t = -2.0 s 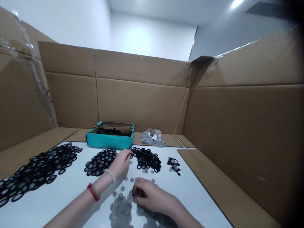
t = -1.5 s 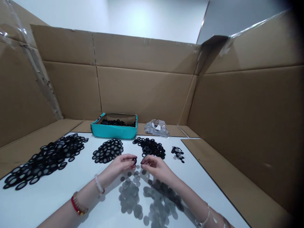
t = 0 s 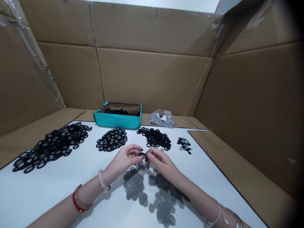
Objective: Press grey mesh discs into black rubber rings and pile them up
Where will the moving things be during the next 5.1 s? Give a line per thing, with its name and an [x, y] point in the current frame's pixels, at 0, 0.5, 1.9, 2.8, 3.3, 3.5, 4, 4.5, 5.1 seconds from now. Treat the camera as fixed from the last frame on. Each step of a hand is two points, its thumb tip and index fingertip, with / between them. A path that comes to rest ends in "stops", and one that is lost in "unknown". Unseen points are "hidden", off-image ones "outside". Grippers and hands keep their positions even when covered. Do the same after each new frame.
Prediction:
black rubber ring: [143, 155] [143, 155] [143, 159] [144, 157] [147, 156] [147, 155] [144, 155] [144, 157] [144, 162]
left hand: [146, 157]/[144, 151] [146, 159]/[145, 153] [143, 159]/[148, 156] [147, 159]/[149, 154] [147, 156]/[146, 152] [148, 157]/[147, 153] [147, 156]/[146, 151] [149, 159]/[145, 156] [140, 163]/[147, 151]
right hand: [147, 154]/[148, 161] [147, 156]/[150, 162] [145, 163]/[147, 163] [146, 161]/[150, 166] [149, 159]/[157, 165] [149, 158]/[156, 165] [145, 160]/[149, 165] [146, 160]/[153, 166] [146, 165]/[150, 173]

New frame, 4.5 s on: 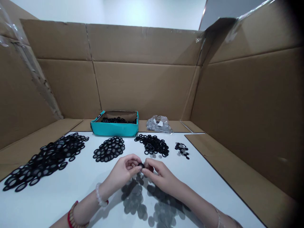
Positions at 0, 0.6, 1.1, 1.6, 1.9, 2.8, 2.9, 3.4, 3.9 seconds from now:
left hand: [146, 167]/[142, 165] [138, 172]/[145, 160] [142, 161]/[143, 159] [142, 163]/[143, 161] [140, 161]/[144, 157] [142, 160]/[142, 157] [143, 161]/[143, 158] [145, 167]/[145, 163] [145, 169]/[142, 164]
right hand: [143, 168]/[151, 175] [144, 174]/[148, 182] [146, 163]/[149, 174] [148, 159]/[144, 173] [146, 163]/[150, 169] [148, 161]/[146, 165] [147, 161]/[147, 165] [143, 171]/[149, 178] [142, 172]/[150, 177]

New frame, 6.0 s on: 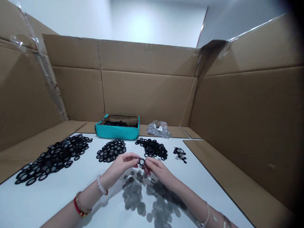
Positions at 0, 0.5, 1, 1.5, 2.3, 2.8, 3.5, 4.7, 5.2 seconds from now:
black rubber ring: hidden hidden hidden hidden hidden hidden hidden [145, 143] [147, 155]
grey mesh disc: hidden hidden hidden hidden hidden hidden [143, 179] [148, 161] [148, 157]
left hand: [141, 160]/[143, 160] [141, 162]/[138, 170] [142, 164]/[141, 172] [117, 142]/[117, 143] [127, 154]/[118, 129] [127, 160]/[120, 130] [152, 150]/[152, 149] [146, 144]/[147, 141] [148, 158]/[149, 154]
right hand: [146, 159]/[146, 171] [141, 166]/[145, 170] [142, 167]/[149, 170] [142, 188]/[139, 179] [141, 209]/[130, 191] [142, 205]/[134, 193] [145, 181]/[143, 181] [149, 162]/[147, 162] [147, 157]/[147, 156]

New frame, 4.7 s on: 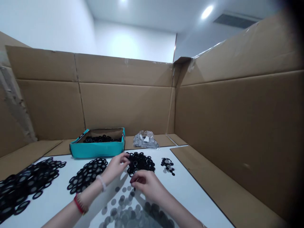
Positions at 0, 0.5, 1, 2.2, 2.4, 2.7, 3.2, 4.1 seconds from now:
black rubber ring: [128, 160] [129, 176] [129, 176] [128, 180] [129, 180] [128, 178] [128, 182] [129, 179]
grey mesh disc: [132, 184] [130, 179] [128, 178] [128, 181] [129, 181] [128, 179] [128, 182] [129, 179]
left hand: [130, 161]/[132, 157] [130, 180]/[131, 175] [130, 181]/[130, 175] [129, 185]/[130, 178] [130, 187]/[132, 180] [129, 180]/[130, 174] [126, 184]/[132, 178] [129, 182]/[131, 176]
right hand: [133, 184]/[130, 184] [129, 180]/[130, 177] [129, 178]/[135, 184] [130, 183]/[136, 190] [130, 183]/[138, 190] [131, 182]/[135, 190] [128, 185]/[137, 193] [131, 182]/[137, 191]

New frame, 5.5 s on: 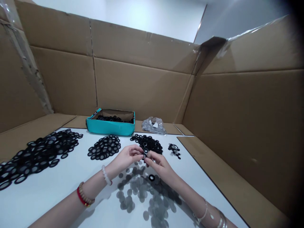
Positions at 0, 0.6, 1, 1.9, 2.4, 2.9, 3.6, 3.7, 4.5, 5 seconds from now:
black rubber ring: [145, 153] [145, 154] [145, 156] [135, 179] [138, 164] [141, 156] [145, 158] [143, 157] [143, 153] [144, 154]
grey mesh disc: [145, 153] [145, 154] [145, 156] [135, 179] [138, 164] [141, 156] hidden hidden [143, 153] [144, 154]
left hand: [146, 156]/[145, 153] [146, 157]/[147, 152] [146, 158]/[145, 154] [136, 148]/[138, 143] [139, 155]/[143, 155] [141, 156]/[141, 155] [142, 157]/[150, 157] [141, 157]/[149, 158] [145, 153]/[144, 152] [140, 152]/[143, 147]
right hand: [145, 157]/[149, 165] [144, 158]/[150, 165] [145, 159]/[151, 165] [142, 176]/[140, 172] [140, 164]/[139, 171] [144, 155]/[142, 161] [142, 162]/[141, 164] [143, 161]/[141, 164] [144, 155]/[148, 164] [146, 154]/[148, 159]

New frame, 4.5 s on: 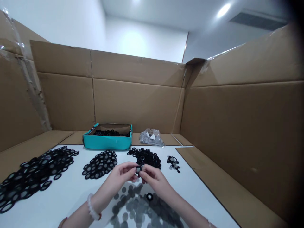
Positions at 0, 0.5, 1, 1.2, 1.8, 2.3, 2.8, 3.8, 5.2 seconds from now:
black rubber ring: [138, 170] [139, 170] [138, 174] [137, 173] [137, 175] [136, 176] [110, 155] hidden hidden
grey mesh disc: [138, 170] [139, 170] [138, 174] [137, 173] [137, 175] [136, 176] hidden hidden hidden
black rubber ring: [150, 196] [150, 196] [150, 196] [150, 196] [150, 196] [150, 196] [150, 197] [132, 176] [134, 176]
left hand: [139, 169]/[140, 168] [135, 169]/[138, 163] [138, 172]/[140, 169] [138, 172]/[139, 168] [138, 176]/[137, 169] [137, 178]/[138, 171] [112, 156]/[113, 155] [134, 175]/[133, 176] [135, 177]/[133, 171]
right hand: [139, 171]/[144, 182] [141, 170]/[143, 176] [139, 174]/[144, 181] [139, 172]/[144, 179] [139, 177]/[141, 183] [138, 179]/[143, 186] [154, 200]/[150, 194] [145, 211]/[144, 200] [136, 179]/[142, 183]

